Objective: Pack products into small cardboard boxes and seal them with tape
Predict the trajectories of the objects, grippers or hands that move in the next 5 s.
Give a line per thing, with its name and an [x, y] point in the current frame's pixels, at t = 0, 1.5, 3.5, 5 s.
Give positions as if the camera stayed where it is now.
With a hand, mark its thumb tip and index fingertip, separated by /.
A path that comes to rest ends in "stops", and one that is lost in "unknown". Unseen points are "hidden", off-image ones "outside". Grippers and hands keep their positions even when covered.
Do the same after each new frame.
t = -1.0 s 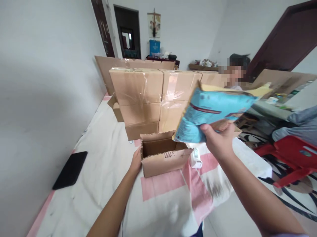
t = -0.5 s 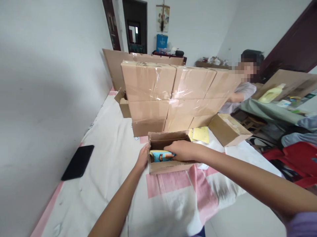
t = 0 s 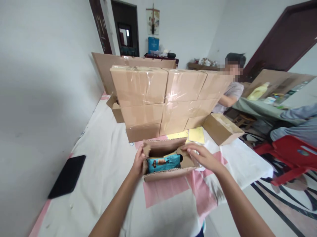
small cardboard box with black scribbles: [167, 160] [175, 163] [167, 162] [167, 162]
white tape dispenser: [201, 163] [201, 163] [198, 156] [199, 159]
right hand: [189, 147]/[184, 148] [212, 155]/[211, 151] [204, 153]/[199, 148] [206, 154]/[201, 150]

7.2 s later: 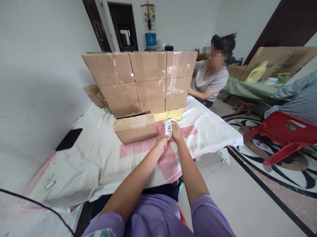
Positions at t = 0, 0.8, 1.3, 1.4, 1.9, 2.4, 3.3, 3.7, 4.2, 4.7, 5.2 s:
small cardboard box with black scribbles: [135, 128] [135, 128] [136, 122] [137, 123] [139, 123] [137, 123] [138, 125] [139, 130] [136, 118] [141, 119] [134, 130]
small blue-edged label sticker: hidden hidden [115, 118] [115, 118] [115, 118] [115, 118] [115, 118] [118, 120] [125, 106] [160, 123] [154, 128]
left hand: [173, 133]/[170, 138] [152, 129]/[155, 130] [124, 119]/[130, 113] [127, 121]/[132, 117] [132, 123]/[132, 118] [131, 124]/[132, 119] [121, 124]/[125, 122] [118, 121]/[117, 122] [121, 105]/[120, 109] [135, 115]/[137, 110] [124, 122]/[124, 119]
right hand: [173, 123]/[171, 122] [154, 128]/[153, 129] [141, 112]/[143, 115] [138, 111]/[142, 115] [139, 114]/[142, 116] [140, 116]/[142, 114] [148, 134]/[152, 113] [148, 140]/[155, 124] [154, 129]/[154, 120] [161, 127]/[159, 127] [156, 133]/[153, 133]

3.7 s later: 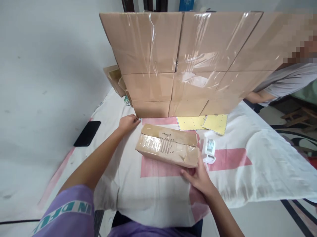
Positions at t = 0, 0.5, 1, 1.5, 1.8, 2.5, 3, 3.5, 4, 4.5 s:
small cardboard box with black scribbles: [168, 146] [175, 143] [180, 144] [161, 143] [164, 142] [167, 145] [158, 145] [153, 142] [153, 141] [171, 131]
small blue-edged label sticker: [139, 120] [160, 121] [212, 155] [195, 153] [196, 154] [194, 156] [180, 156] [172, 156] [171, 155] [212, 144]
left hand: [140, 120]/[138, 121] [155, 118]/[152, 123] [176, 140]/[181, 133] [152, 136]/[152, 129] [153, 134]/[153, 130] [171, 167]/[176, 162] [168, 157]/[172, 154] [163, 157]/[163, 154] [164, 159]/[163, 153] [190, 162]/[207, 164]
right hand: [181, 167]/[194, 145] [203, 168]/[210, 158] [210, 160]/[207, 161] [194, 160]/[189, 158] [193, 167]/[188, 156] [190, 160]/[185, 160] [179, 163]/[173, 159] [169, 153]/[172, 145] [168, 155]/[172, 143] [196, 159]/[203, 144]

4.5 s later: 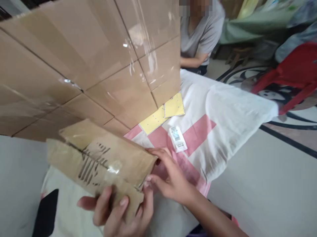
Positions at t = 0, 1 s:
small cardboard box with black scribbles: [102, 168] [205, 69]
small blue-edged label sticker: [168, 138] [214, 80]
left hand: [149, 179]/[132, 201] [215, 80]/[210, 69]
right hand: [148, 177]/[149, 153] [222, 114]/[229, 105]

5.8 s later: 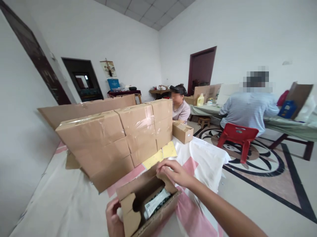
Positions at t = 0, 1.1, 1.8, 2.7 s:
small cardboard box with shiny tape: [148, 203] [155, 212] [151, 202] [150, 199]
left hand: [118, 216]/[119, 199] [132, 234]/[136, 225] [144, 219]/[138, 214] [142, 213]/[139, 209]
right hand: [161, 172]/[155, 176] [176, 192]/[174, 182] [176, 173]/[174, 165] [177, 172]/[174, 166]

